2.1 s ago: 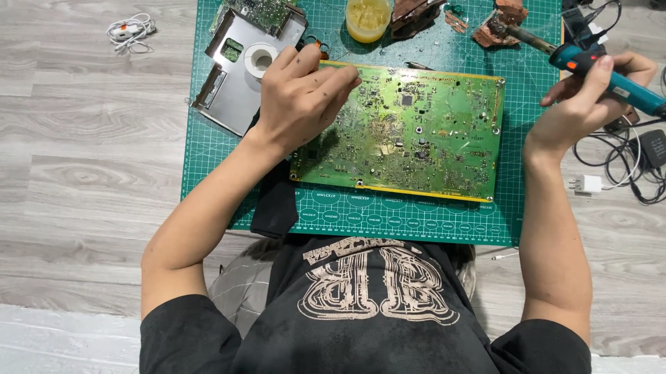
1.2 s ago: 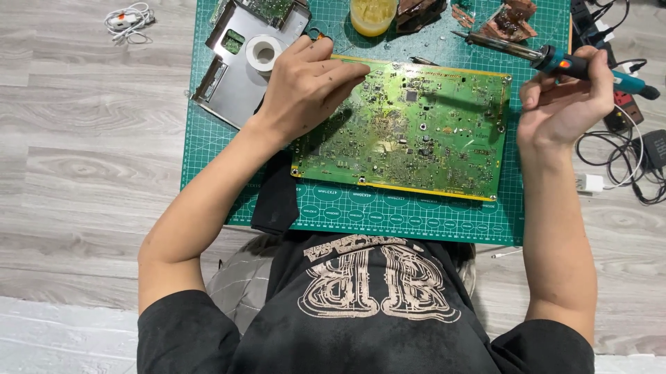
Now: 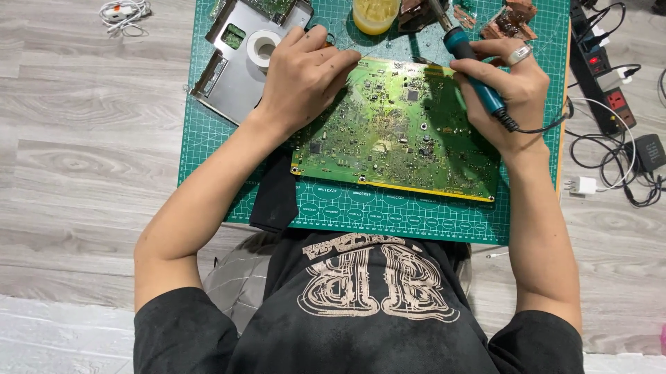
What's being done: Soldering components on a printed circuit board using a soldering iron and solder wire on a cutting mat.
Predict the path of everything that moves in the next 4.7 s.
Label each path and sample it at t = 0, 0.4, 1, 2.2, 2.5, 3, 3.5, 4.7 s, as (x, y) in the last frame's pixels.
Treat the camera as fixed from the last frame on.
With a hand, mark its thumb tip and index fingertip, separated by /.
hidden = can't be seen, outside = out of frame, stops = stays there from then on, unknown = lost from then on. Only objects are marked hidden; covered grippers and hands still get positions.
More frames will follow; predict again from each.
teal soldering iron: (464, 51) (473, 59) (495, 61) (502, 53) (500, 55) (502, 59) (551, 29) (532, 54)
thin solder wire: (363, 57) (364, 57) (365, 57) (364, 57) (364, 58) (365, 60) (369, 68) (371, 69)
right hand: (459, 75)/(453, 61) (470, 82)/(466, 69) (487, 82)/(492, 68) (498, 71)/(504, 54) (495, 76)/(501, 58) (499, 78)/(505, 62) (587, 28)/(578, 23) (561, 39)/(540, 44)

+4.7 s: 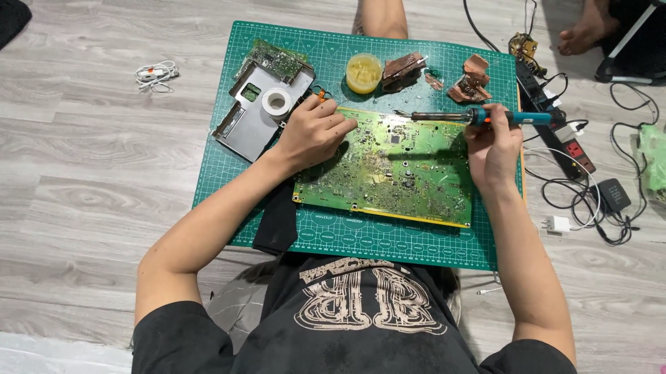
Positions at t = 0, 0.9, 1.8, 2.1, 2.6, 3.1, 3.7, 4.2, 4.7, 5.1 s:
teal soldering iron: (482, 116) (461, 122) stops
right hand: (500, 105)/(487, 109) (463, 111)/(458, 116) stops

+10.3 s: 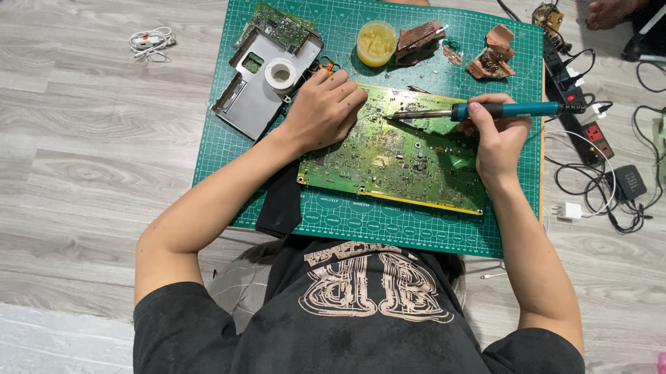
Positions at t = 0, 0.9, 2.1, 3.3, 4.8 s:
thin solder wire: (370, 99) (370, 99) (373, 112) stops
right hand: (472, 101)/(470, 102) (472, 106)/(473, 103) (471, 105)/(470, 107) (469, 110)/(470, 107) (467, 114)/(470, 110)

